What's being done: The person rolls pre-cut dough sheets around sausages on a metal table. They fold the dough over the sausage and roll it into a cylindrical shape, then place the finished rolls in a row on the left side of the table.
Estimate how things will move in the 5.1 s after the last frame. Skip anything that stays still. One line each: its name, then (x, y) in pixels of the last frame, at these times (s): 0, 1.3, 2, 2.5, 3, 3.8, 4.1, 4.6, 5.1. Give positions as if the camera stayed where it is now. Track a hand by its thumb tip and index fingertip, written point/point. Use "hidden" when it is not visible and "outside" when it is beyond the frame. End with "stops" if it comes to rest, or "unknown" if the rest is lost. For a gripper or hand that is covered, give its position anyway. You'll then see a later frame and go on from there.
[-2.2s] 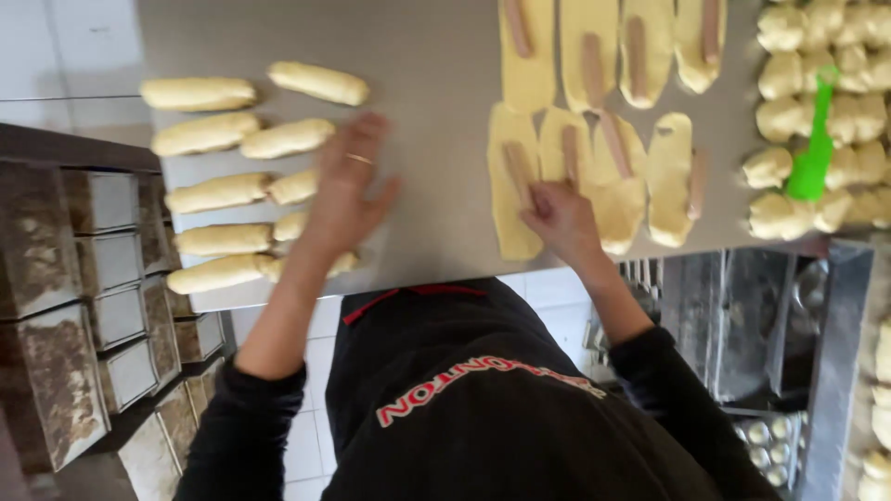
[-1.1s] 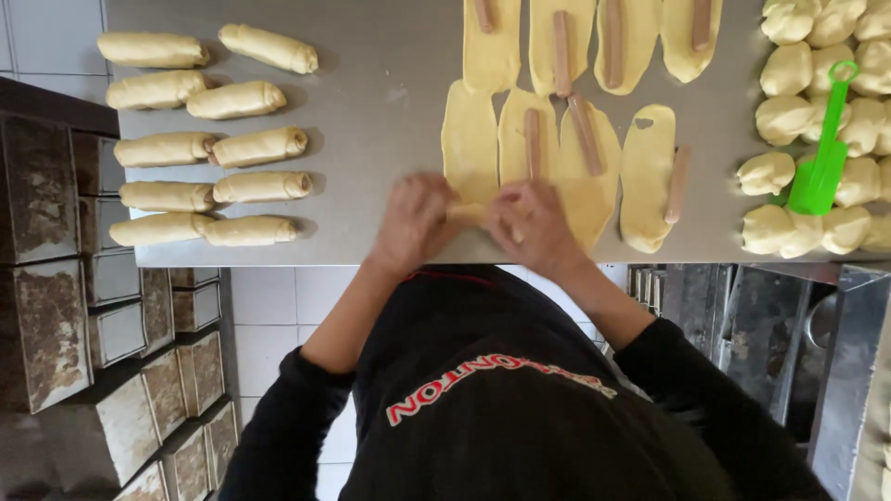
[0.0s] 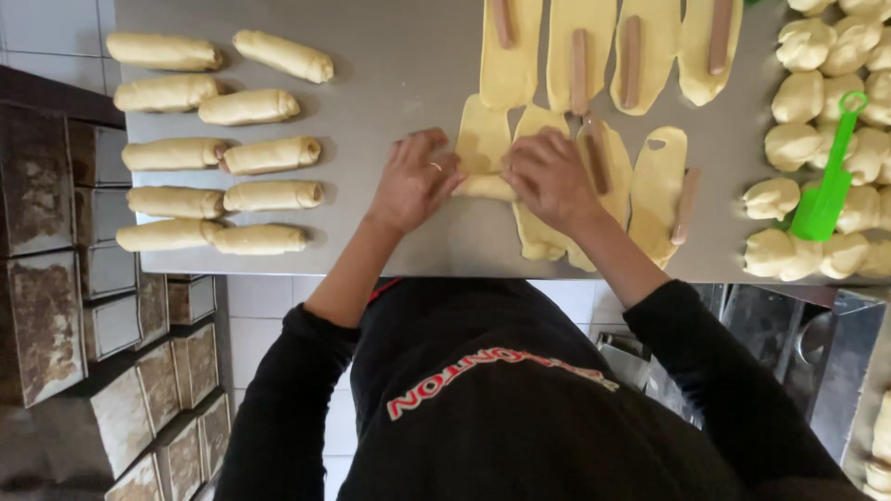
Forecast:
yellow dough sheet: (483, 160) (493, 130) (487, 131) (439, 264) (441, 168) (424, 123) (379, 51) (276, 25) (276, 28)
pink sausage: (501, 21) (501, 21) (501, 21) (501, 21) (501, 21) (501, 21) (501, 21) (501, 21) (504, 3)
left hand: (462, 177)/(452, 164) (484, 164)/(485, 126) (468, 144)/(474, 114) (411, 268)/(427, 241) (409, 192)/(415, 162) (259, 54)/(273, 28) (248, 56)/(262, 37) (204, 16)/outside outside
right hand: (503, 177)/(511, 172) (499, 156)/(499, 118) (489, 140)/(491, 116) (446, 267)/(439, 240) (435, 178)/(431, 158) (416, 112)/(404, 95) (363, 21)/(348, 11) (299, 19)/outside (481, 13)/outside

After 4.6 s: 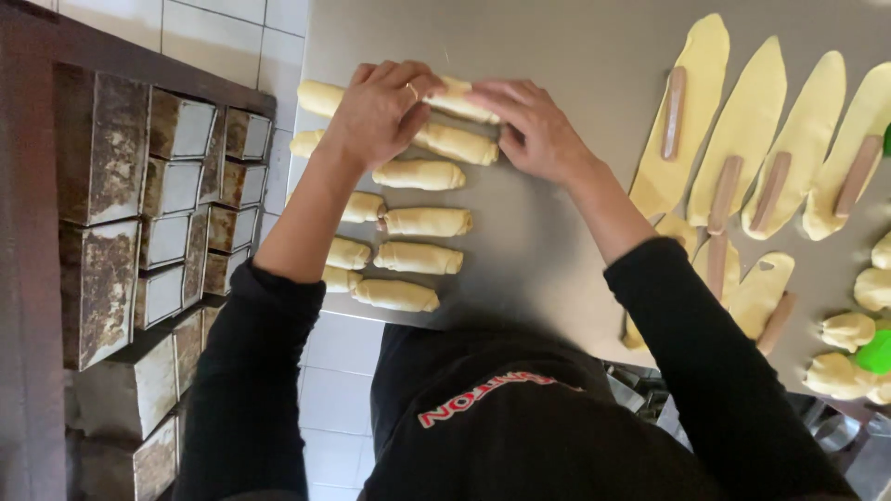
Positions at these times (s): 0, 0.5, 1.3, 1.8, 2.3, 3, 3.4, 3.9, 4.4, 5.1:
yellow dough sheet: (681, 114) (681, 114) (671, 124) (675, 114) (688, 107) (692, 97) (684, 90) (679, 84) (684, 77) (685, 71)
pink sausage: (672, 113) (669, 109) (643, 192) (657, 163) hidden hidden hidden hidden hidden hidden
left hand: (425, 106)/(439, 91) (551, 119)/(534, 113) (635, 225)/(654, 193) (673, 158)/(663, 150) (722, 125)/(712, 105) (718, 140)/(704, 104) (709, 139)/(718, 90) (711, 121)/(708, 93) (711, 129)/(727, 88) (724, 67)/(718, 36)
right hand: (510, 124)/(467, 95) (670, 143)/(702, 116) (679, 213)/(696, 189) (712, 168)/(711, 161) (741, 143)/(738, 124) (757, 133)/(749, 131) (708, 142)/(731, 119) (723, 118)/(715, 103) (714, 124)/(731, 101) (761, 60)/(752, 56)

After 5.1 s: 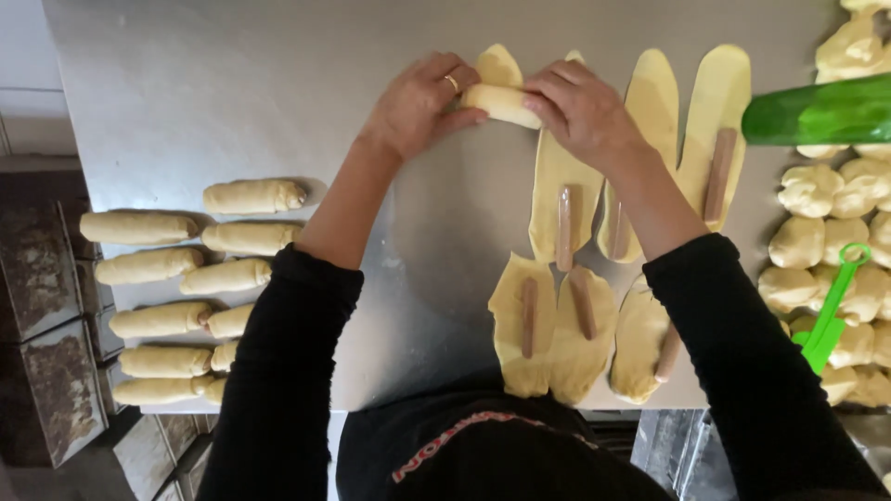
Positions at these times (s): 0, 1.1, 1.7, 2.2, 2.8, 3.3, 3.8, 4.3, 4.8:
yellow dough sheet: (501, 100) (486, 57) (341, 411) (338, 404) stops
yellow dough sheet: (523, 323) (523, 323) (523, 323) (523, 323) (520, 310) (524, 309) (521, 295) (525, 302) (527, 299)
pink sausage: (529, 317) (529, 317) (529, 317) (529, 317) (526, 368) hidden hidden hidden hidden
left hand: (490, 113)/(476, 82) (384, 190)/(353, 139) (324, 449)/(299, 426) (403, 453)/(397, 432) (525, 409)/(529, 389) (520, 355)/(504, 317) (513, 337)/(495, 322) (508, 331)/(496, 322) (528, 350)/(527, 320)
right hand: (527, 98)/(526, 91) (498, 106)/(494, 44) (346, 442)/(319, 414) (518, 344)/(542, 315) (545, 401)/(540, 397) (559, 370)/(560, 356) (541, 351)/(554, 335) (558, 344)/(563, 329) (538, 369)/(551, 339)

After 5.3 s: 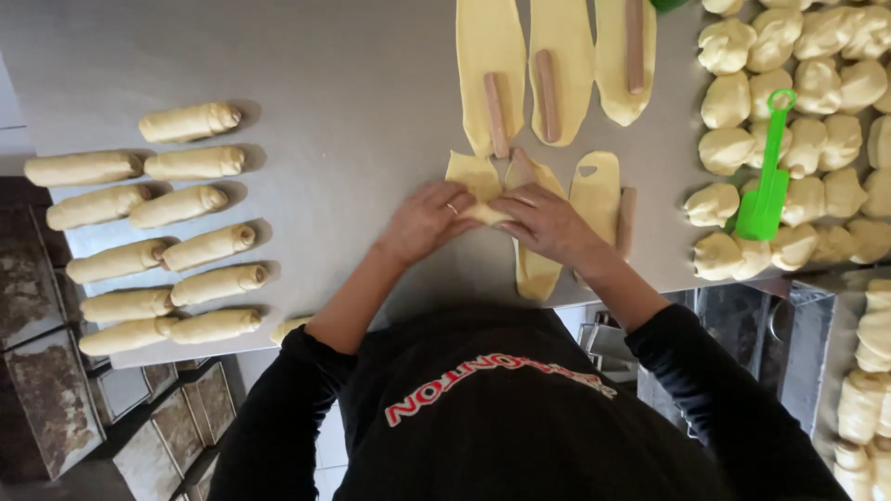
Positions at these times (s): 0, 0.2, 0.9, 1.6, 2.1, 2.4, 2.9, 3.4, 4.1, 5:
yellow dough sheet: (480, 195) (477, 192) (479, 180) (480, 159) (448, 209) (378, 237) (353, 214) (343, 233) (412, 231) (334, 274)
left hand: (476, 222)/(474, 199) (477, 234)/(471, 199) (472, 218)/(457, 177) (476, 173)/(461, 129) (458, 214)/(431, 216) (377, 276)/(378, 222) (356, 247)/(326, 155) (338, 250)/(327, 215) (433, 203)/(404, 158) (334, 302)/(322, 267)
right hand: (498, 222)/(488, 202) (489, 238)/(492, 206) (485, 214)/(496, 177) (499, 189)/(517, 150) (501, 178)/(506, 162) (484, 217)/(492, 168) (372, 232)/(368, 183) (351, 259)/(336, 201) (472, 229)/(466, 216) (374, 276)/(354, 258)

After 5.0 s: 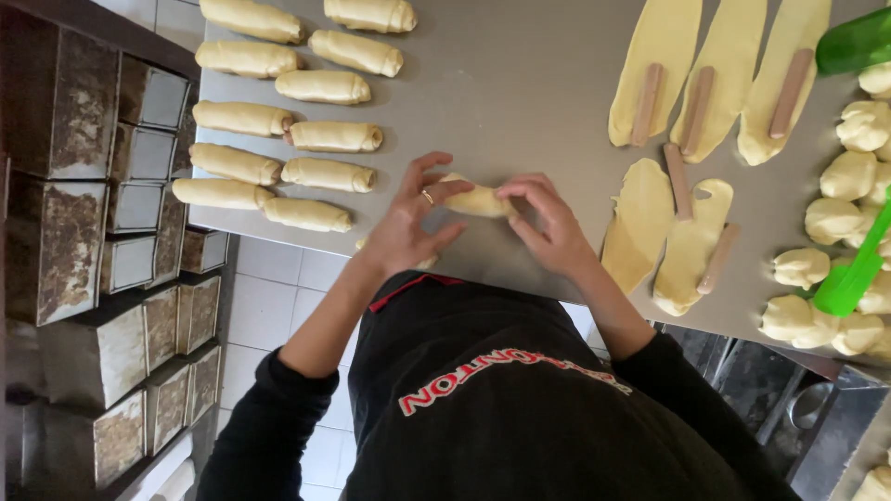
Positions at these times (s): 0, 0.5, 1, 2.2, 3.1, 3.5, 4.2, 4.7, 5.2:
yellow dough sheet: (473, 199) (465, 212) (409, 213) (399, 222) (425, 209) stops
yellow dough sheet: (654, 70) (654, 70) (654, 70) (654, 70) (675, 51) (683, 33) (685, 13) (694, 2) outside
left hand: (462, 225)/(471, 186) (449, 223)/(439, 209) (384, 231)/(389, 191) (383, 234)/(381, 208) (642, 151)/(669, 85) (660, 87)/(640, 81) (648, 113)/(658, 85) (664, 58)/(661, 36) (670, 80)/(691, 27)
right hand: (507, 215)/(497, 191) (471, 227)/(471, 194) (445, 238)/(453, 208) (409, 230)/(406, 219) (677, 119)/(680, 98) (689, 86)/(691, 89) (663, 94)/(677, 78) (698, 53)/(694, 46) (693, 59)/(704, 34)

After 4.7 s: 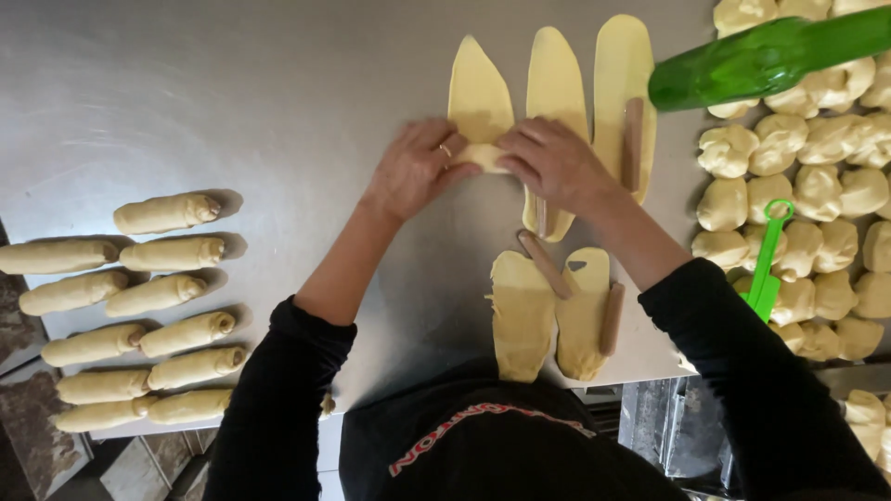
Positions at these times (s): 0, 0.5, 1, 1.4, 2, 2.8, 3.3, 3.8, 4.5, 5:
yellow dough sheet: (479, 111) (481, 106) (480, 97) (487, 90) (487, 75) (458, 71) (280, 352) (285, 345) stops
left hand: (474, 166)/(462, 147) (489, 184)/(486, 136) (481, 128)/(463, 87) (487, 136)/(478, 85) (474, 105)/(462, 53) (316, 198)/(307, 158) (151, 433)/(127, 413) (431, 424)/(434, 404) (526, 366)/(519, 362) (514, 350)/(510, 345)
right hand: (501, 161)/(500, 147) (495, 173)/(498, 144) (510, 106)/(505, 88) (495, 117)/(509, 84) (495, 88)/(503, 57) (461, 105)/(458, 62) (291, 374)/(260, 357) (557, 294)/(559, 275) (548, 370)/(552, 363) (549, 376)/(544, 360)

